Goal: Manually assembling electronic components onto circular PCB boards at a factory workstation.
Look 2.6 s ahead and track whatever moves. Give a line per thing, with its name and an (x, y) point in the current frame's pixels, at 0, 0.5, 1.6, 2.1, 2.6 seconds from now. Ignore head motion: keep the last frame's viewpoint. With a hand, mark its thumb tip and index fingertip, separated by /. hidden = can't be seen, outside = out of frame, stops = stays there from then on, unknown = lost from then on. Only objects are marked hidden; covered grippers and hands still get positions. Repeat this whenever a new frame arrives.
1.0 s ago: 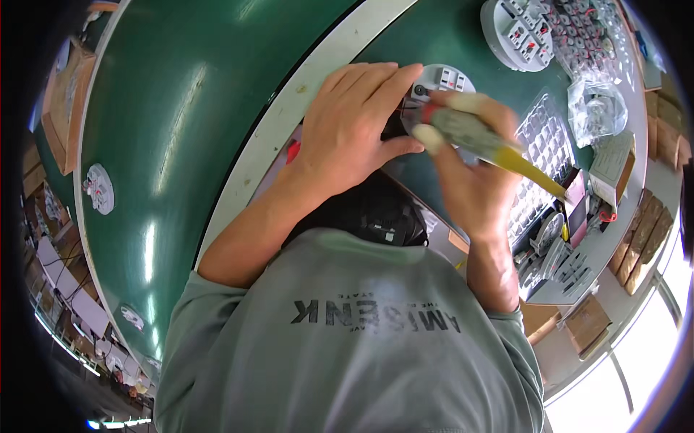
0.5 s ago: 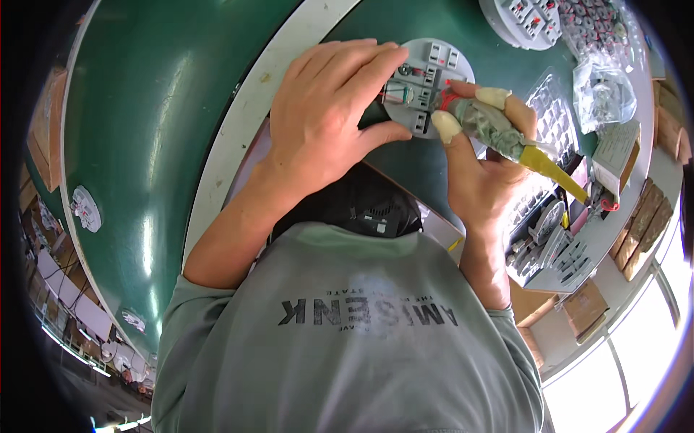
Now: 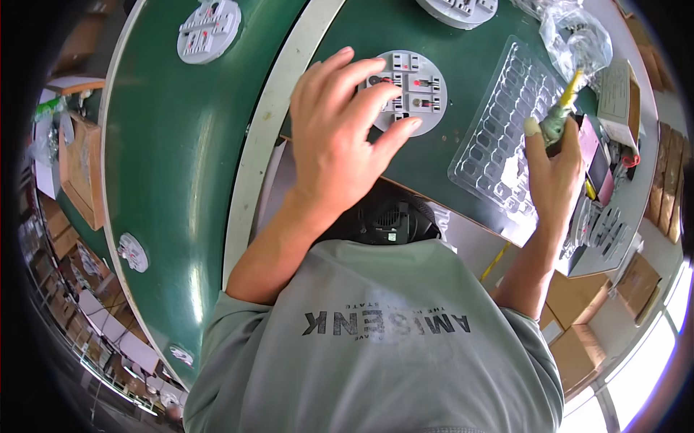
round gray socket plate: (404, 93) (407, 82) (382, 99) (380, 94) (374, 91)
taped screwdriver with yellow end: (557, 115) (530, 102) stops
left hand: (404, 125)/(395, 84) (419, 102)/(415, 92) (362, 68)/(358, 89) (360, 67)/(356, 87) (350, 65)/(348, 83)
right hand: (524, 130)/(545, 118) (415, 126)/(442, 53) (431, 64)/(404, 62) (432, 57)/(400, 54) (431, 53)/(394, 55)

